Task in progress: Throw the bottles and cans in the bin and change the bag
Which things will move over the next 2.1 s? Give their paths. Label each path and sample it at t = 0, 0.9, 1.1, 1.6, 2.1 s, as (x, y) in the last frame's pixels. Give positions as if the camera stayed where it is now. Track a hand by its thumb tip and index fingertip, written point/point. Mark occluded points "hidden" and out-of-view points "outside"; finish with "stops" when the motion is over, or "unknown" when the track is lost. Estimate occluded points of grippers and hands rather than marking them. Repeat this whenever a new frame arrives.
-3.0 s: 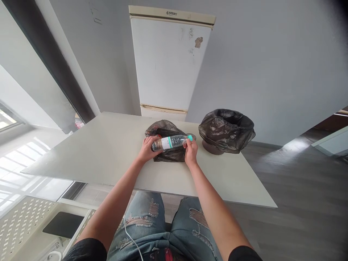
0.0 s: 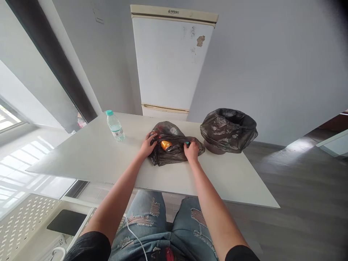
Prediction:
clear water bottle with teal cap: (181, 143) (180, 141) (175, 141) (177, 144) (170, 135)
left hand: (155, 142)/(157, 135) (151, 138)/(155, 136) (150, 137)/(153, 135) (149, 137)/(152, 135) (154, 145)/(161, 139)
right hand: (186, 143)/(188, 142) (186, 142)/(188, 137) (187, 143)/(188, 139) (198, 139)/(195, 141) (189, 138)/(188, 140)

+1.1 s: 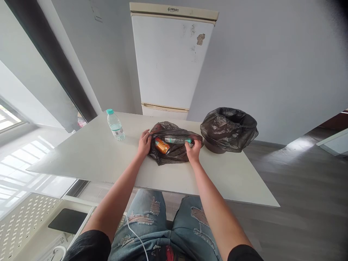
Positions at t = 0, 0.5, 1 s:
clear water bottle with teal cap: (175, 141) (177, 143) (170, 134)
left hand: (150, 136)/(153, 134) (149, 136)/(153, 135) (154, 144)/(161, 139)
right hand: (187, 142)/(188, 138) (199, 138)/(195, 141) (189, 137)/(188, 140)

